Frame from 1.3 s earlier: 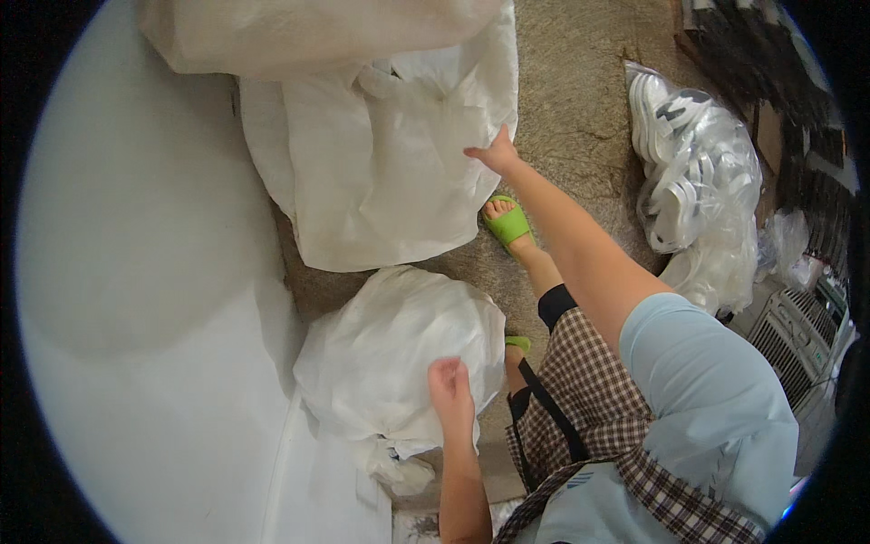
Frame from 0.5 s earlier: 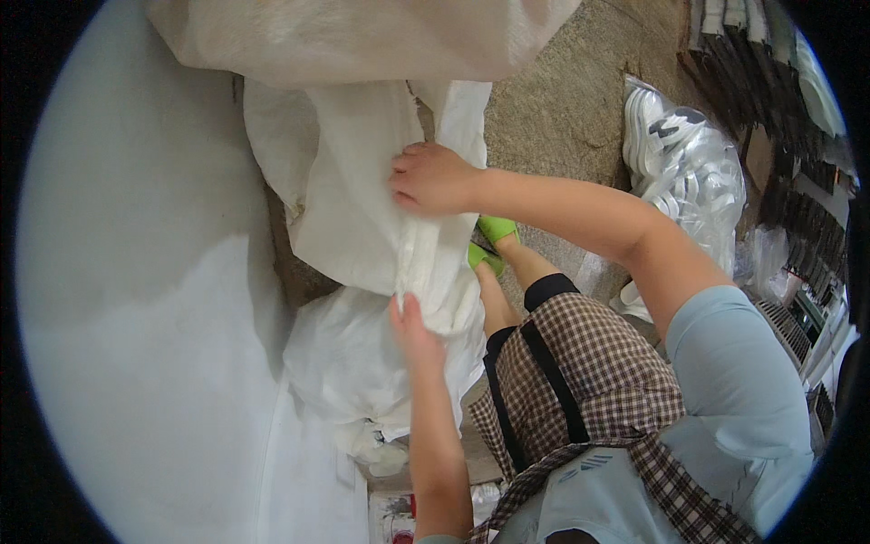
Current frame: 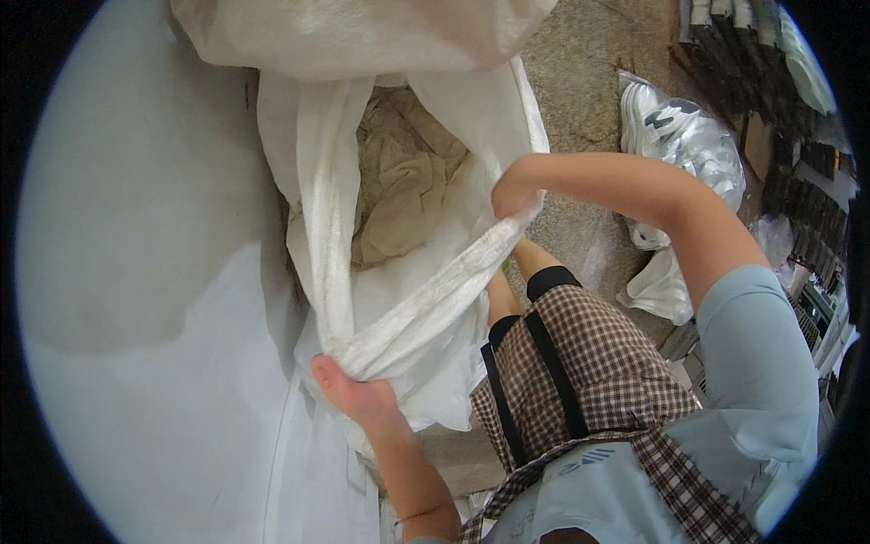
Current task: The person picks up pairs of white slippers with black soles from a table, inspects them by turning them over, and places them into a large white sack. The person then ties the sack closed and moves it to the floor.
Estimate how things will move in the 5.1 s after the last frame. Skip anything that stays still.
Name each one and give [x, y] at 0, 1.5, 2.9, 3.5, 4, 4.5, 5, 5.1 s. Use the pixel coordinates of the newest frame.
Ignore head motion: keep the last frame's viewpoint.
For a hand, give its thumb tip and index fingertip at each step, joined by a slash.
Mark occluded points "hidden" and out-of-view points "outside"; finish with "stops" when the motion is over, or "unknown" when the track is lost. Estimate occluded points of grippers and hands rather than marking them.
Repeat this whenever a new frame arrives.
large white woven sack: [401, 231] [387, 306] hidden hidden hidden hidden hidden hidden
beige frayed woven liner bag: [404, 177] [679, 97] hidden hidden hidden hidden hidden hidden
left hand: [325, 362]/[338, 349] [362, 433]/[353, 423] unknown
right hand: [518, 218]/[514, 216] [835, 214]/[830, 206] unknown

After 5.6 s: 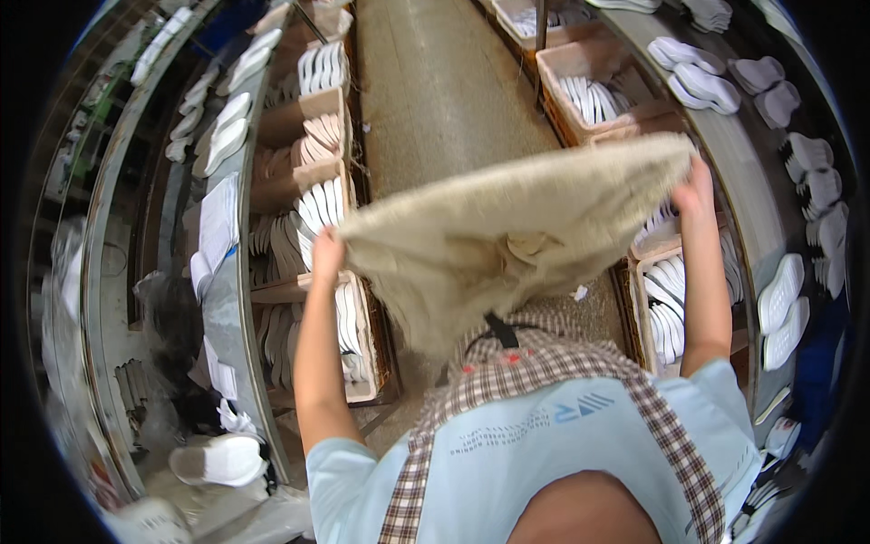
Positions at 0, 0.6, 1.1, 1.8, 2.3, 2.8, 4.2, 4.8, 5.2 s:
beige frayed woven liner bag: [506, 238] [420, 83] outside outside outside outside outside outside outside
left hand: [344, 234]/[345, 235] [329, 118]/[332, 119] outside outside outside outside outside outside outside
right hand: [681, 145]/[668, 135] [528, 61]/[547, 64] outside outside outside outside outside outside outside

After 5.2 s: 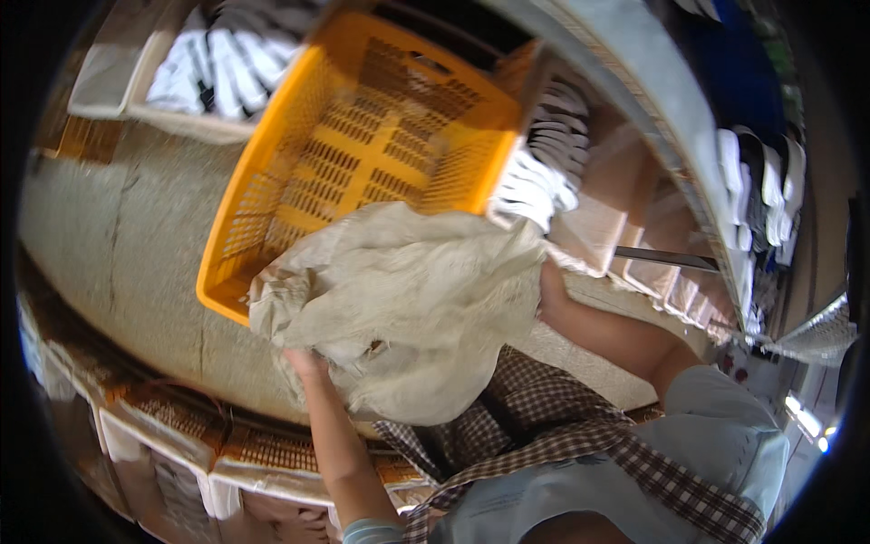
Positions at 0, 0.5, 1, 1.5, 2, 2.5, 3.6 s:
beige frayed woven liner bag: [405, 306] [350, 281] [314, 283] [349, 220] [272, 222] [300, 232] [278, 249]
yellow-orange plastic crate: [364, 170] [289, 221] [237, 285] stops
left hand: [293, 324]/[301, 311] [277, 351]/[270, 344] [262, 367]/[252, 362] [364, 397]/[356, 382] [169, 393]/[172, 384] [228, 374]/[239, 370] [282, 356]/[253, 340]
right hand: [524, 249]/[513, 239] [451, 185]/[434, 169] [451, 107]/[441, 96] [449, 175]/[436, 171] outside/[388, 5] [419, 110]/[424, 95] [381, 91]/[376, 74]

